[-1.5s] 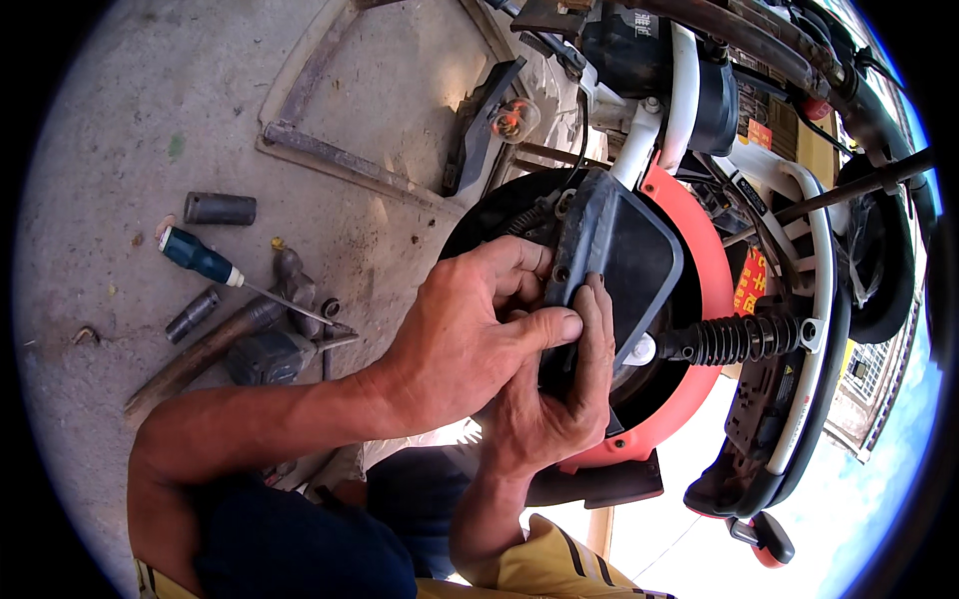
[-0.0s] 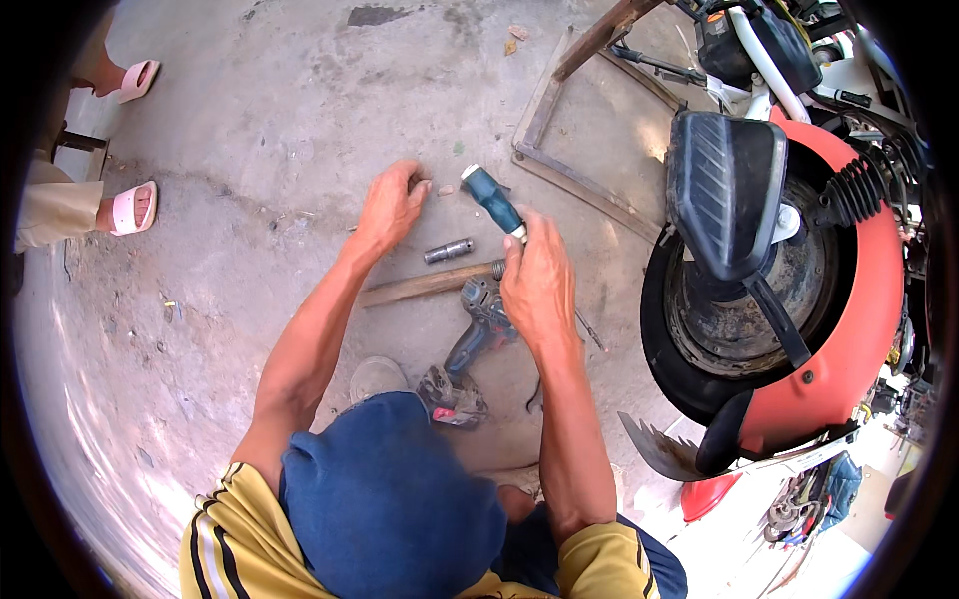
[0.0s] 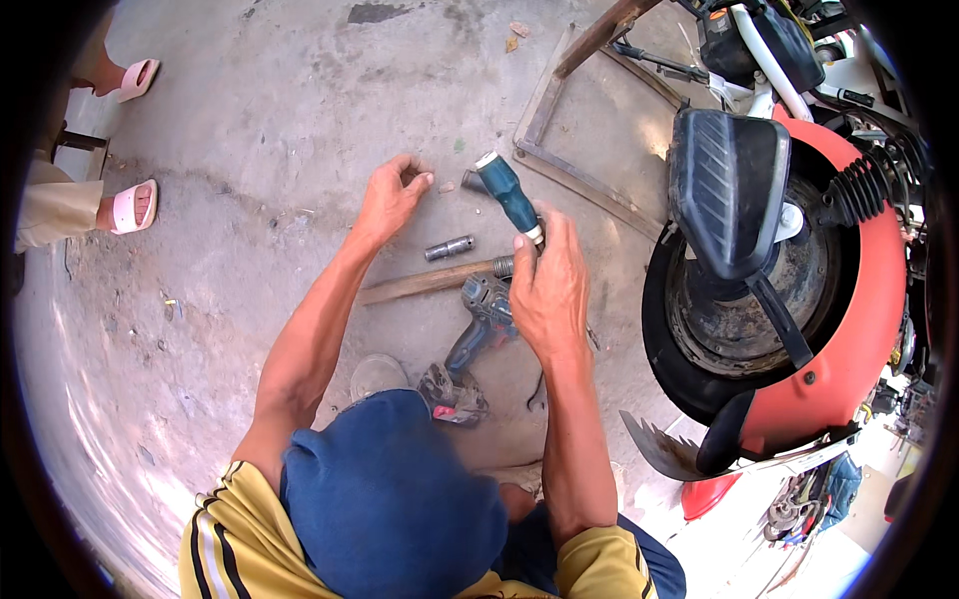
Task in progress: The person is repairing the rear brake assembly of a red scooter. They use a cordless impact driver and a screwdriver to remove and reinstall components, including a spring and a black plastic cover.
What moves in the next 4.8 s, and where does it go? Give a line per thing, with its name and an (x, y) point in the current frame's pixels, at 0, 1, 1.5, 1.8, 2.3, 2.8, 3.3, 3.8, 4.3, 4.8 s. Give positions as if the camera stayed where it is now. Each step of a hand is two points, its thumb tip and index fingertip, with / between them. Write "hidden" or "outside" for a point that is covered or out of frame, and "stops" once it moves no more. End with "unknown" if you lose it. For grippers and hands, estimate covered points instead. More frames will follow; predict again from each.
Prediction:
teal-handled screwdriver: (538, 241) (530, 285) (521, 286) (519, 286) (530, 258) (517, 196) (499, 119) (470, 98) (476, 89) (481, 90)
small rusty screw: hidden (477, 139) (482, 151) (483, 163) (587, 152) (675, 149) stops
left hand: (428, 178)/(429, 173) (467, 138)/(479, 125) (464, 137)/(481, 138) (474, 142)/(488, 145) (597, 129)/(600, 140) (661, 148)/(654, 150) (492, 48)/outside (363, 47)/(381, 68) (372, 52)/(378, 53) (387, 48)/(386, 64)
right hand: (522, 240)/(535, 207) (519, 324)/(529, 287) (524, 321)/(521, 305) (524, 327)/(516, 317) (522, 262)/(506, 255) (543, 178)/(530, 174) (547, 113)/(532, 105) (536, 139)/(538, 125) (672, 193)/(708, 154) (674, 194)/(705, 153)

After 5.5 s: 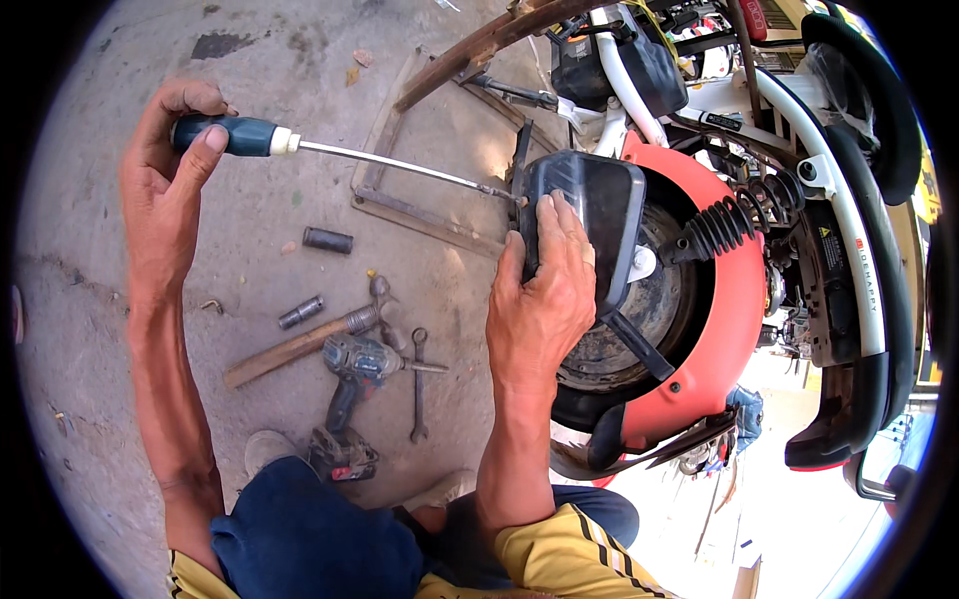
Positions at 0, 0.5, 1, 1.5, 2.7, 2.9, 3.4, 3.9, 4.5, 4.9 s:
teal-handled screwdriver: (321, 147) (324, 144) (321, 137) (324, 143) (272, 212) (280, 228) stops
black ribbed plastic cover: (583, 232) (586, 233) (583, 230) (588, 232) (556, 227) (556, 227) (561, 230) (598, 228) (617, 218) (613, 216)
left hand: (216, 125)/(223, 91) (212, 111)/(231, 95) (225, 117)/(224, 89) (197, 116)/(220, 82) (311, 229)/(319, 238) (340, 266)/(333, 276) (534, 205)/(537, 209) (555, 235)/(558, 229) (562, 252)/(556, 251) (557, 257)/(558, 238)
right hand: (517, 243)/(550, 201) (523, 252)/(553, 200) (524, 251)/(554, 201) (516, 237)/(546, 192) (364, 313)/(370, 299) (365, 322)/(372, 315) (432, 344)/(455, 319) (594, 315)/(685, 275) (539, 276)/(589, 213) (541, 269)/(591, 217)

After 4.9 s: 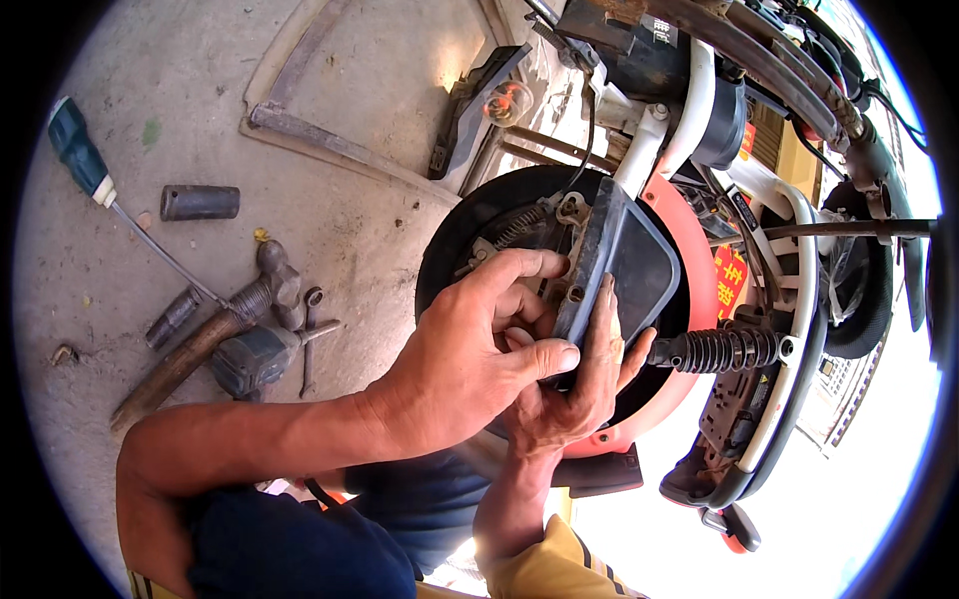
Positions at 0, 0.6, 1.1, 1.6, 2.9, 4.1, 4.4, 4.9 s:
black ribbed plastic cover: (616, 274) (619, 265) (611, 283) (581, 285) (570, 262) (593, 328) (581, 312) (591, 325)
left hand: (571, 353)/(563, 302) (566, 335)/(569, 293) (565, 356)/(552, 258) (557, 355)/(557, 246) (491, 196)/(496, 199) (578, 227)/(547, 206) (575, 215)/(526, 177) (635, 205)/(545, 110)
right hand: (527, 324)/(606, 288) (605, 343)/(623, 287) (625, 345)/(662, 319) (618, 334)/(699, 306) (290, 334)/(313, 304) (290, 340)/(314, 308) (280, 331)/(310, 301) (282, 334)/(309, 303)

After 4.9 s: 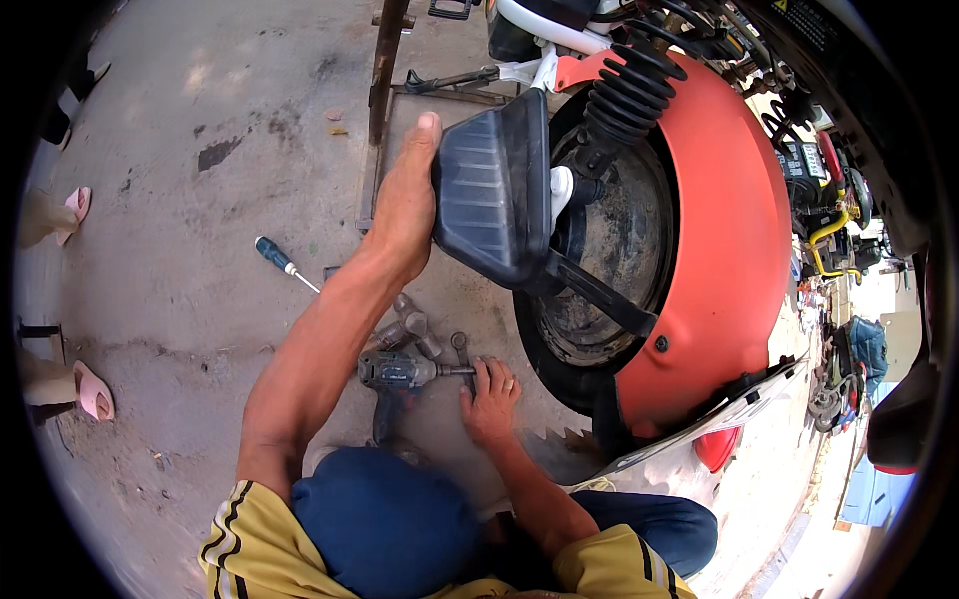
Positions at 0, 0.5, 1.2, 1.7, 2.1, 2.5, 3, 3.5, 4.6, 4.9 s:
teal-handled screwdriver: (301, 279) (301, 279) (340, 373) (351, 426) hidden (751, 518) (720, 343) (737, 305) (728, 325) (734, 304)
small rusty screw: hidden hidden hidden (419, 323) hidden outside hidden hidden hidden hidden
blue cordless impact driver: (391, 392) (391, 392) (413, 387) (448, 400) (456, 416) stops
left hand: (417, 113)/(433, 124) (373, 260)/(369, 217) (393, 335)/(376, 335) (369, 368)/(367, 402) unknown
right hand: (464, 393)/(480, 362) (468, 389)/(484, 358) (501, 387)/(504, 372) (542, 409)/(540, 384) (651, 553)/(670, 530) (726, 509)/(745, 480) (714, 343)/(712, 340) (717, 320)/(713, 314) (729, 344)/(725, 337) (734, 318)/(728, 314)

